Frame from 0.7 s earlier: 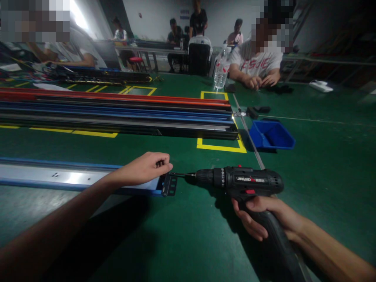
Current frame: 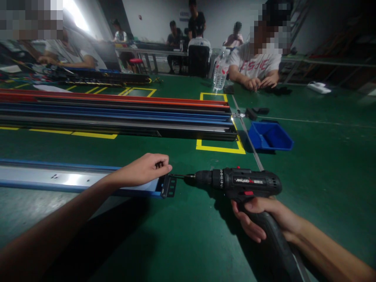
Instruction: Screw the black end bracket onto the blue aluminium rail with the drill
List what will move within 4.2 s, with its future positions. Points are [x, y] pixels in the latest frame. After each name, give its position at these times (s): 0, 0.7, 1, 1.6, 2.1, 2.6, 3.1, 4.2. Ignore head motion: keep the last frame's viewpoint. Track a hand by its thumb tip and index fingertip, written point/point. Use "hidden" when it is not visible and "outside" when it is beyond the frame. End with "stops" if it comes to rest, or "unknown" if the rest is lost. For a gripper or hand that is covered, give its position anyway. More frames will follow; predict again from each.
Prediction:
blue aluminium rail with black end bracket: [81, 179] [81, 179] [80, 178] [78, 178] [79, 178] [72, 178] stops

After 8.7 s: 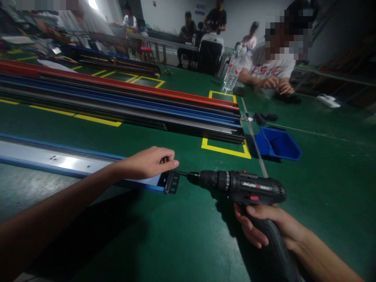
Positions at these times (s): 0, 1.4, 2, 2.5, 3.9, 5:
blue aluminium rail with black end bracket: [82, 164] [81, 164] [80, 164] [80, 165] [80, 165] [71, 163]

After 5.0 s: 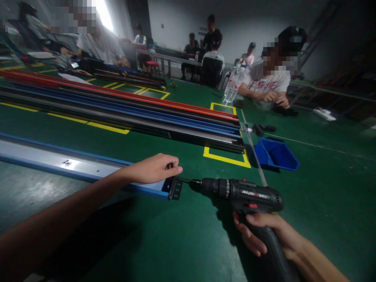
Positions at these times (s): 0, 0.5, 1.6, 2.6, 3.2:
black cordless drill: [250, 200] [249, 199] [249, 199] [304, 257] [267, 247]
blue aluminium rail with black end bracket: [87, 168] [74, 166] [69, 165] [70, 165] [73, 163]
left hand: [183, 169]/[170, 174] [182, 168]/[170, 174] [184, 168]/[175, 173] [108, 162]/[116, 155] [102, 164]/[108, 156]
right hand: [248, 218]/[236, 222] [248, 218]/[234, 222] [245, 214]/[235, 222] outside/[292, 271] [291, 266]/[274, 244]

